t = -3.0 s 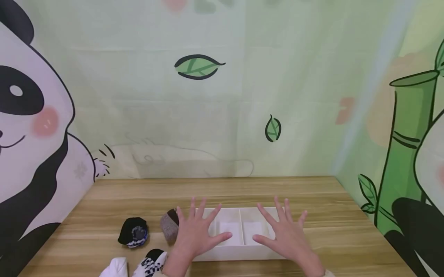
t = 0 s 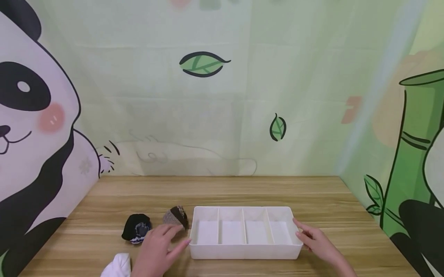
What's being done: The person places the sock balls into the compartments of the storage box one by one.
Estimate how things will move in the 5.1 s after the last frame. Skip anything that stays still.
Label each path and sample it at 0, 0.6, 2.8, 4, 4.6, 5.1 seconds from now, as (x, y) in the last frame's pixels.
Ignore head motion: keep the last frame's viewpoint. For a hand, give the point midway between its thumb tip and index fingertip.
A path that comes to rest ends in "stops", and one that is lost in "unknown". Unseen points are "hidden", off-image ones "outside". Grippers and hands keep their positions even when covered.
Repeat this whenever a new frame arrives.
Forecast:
white sock ball: (117, 267) (117, 267) hidden (117, 266) (127, 255) (146, 244)
left hand: (187, 226) (172, 227) unknown

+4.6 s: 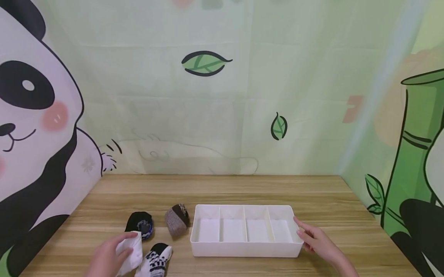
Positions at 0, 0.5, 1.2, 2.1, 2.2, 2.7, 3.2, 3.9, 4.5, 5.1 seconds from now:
white sock ball: (130, 252) (148, 241) (171, 231) (199, 219) (203, 219) (208, 222) (208, 224) stops
left hand: (140, 235) (156, 225) (179, 217) (204, 206) (207, 207) (212, 209) (212, 210) (206, 211) (200, 215) (192, 221)

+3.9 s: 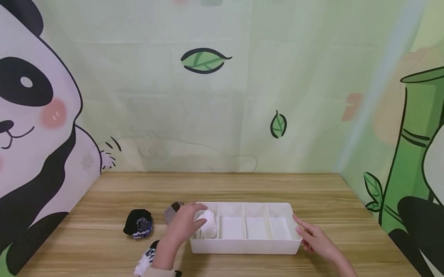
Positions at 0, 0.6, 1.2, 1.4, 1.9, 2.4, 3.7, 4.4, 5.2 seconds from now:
black-and-white patterned sock ball: (147, 259) (147, 259) (147, 259) (147, 259) (147, 259) (147, 259) (159, 260) (160, 259) (164, 257)
left hand: (206, 209) (199, 213) (192, 218) (188, 221) (179, 226) (170, 233) (164, 246) (167, 246) (171, 243)

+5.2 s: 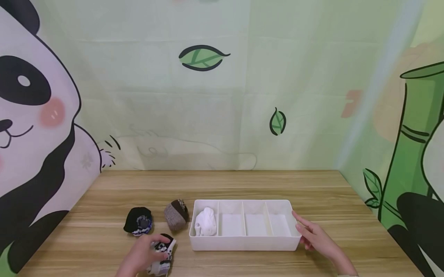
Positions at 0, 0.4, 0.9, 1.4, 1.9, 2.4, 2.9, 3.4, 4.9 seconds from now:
black-and-white patterned sock ball: (162, 255) (162, 251) (164, 244) (174, 233) (190, 222) (209, 214) (221, 213) (229, 214) (234, 221)
left hand: (171, 241) (171, 237) (174, 231) (183, 220) (198, 213) (214, 206) (225, 203) (231, 205) (214, 201)

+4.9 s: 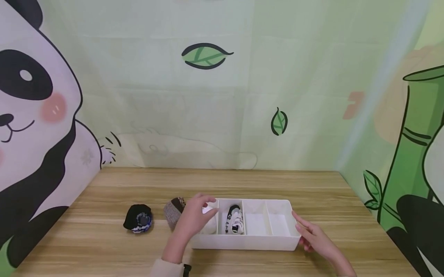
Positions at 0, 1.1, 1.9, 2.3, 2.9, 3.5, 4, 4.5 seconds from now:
left hand: (215, 199) (190, 204) (175, 205) (168, 205) (156, 205) (151, 207) stops

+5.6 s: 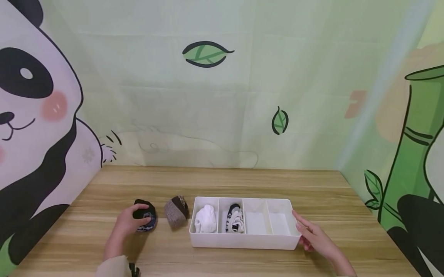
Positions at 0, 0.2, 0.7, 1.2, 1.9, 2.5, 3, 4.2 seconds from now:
black and blue sock ball: (144, 215) (145, 215) (144, 213) (147, 210) (151, 205) (162, 201) (172, 202) (196, 201)

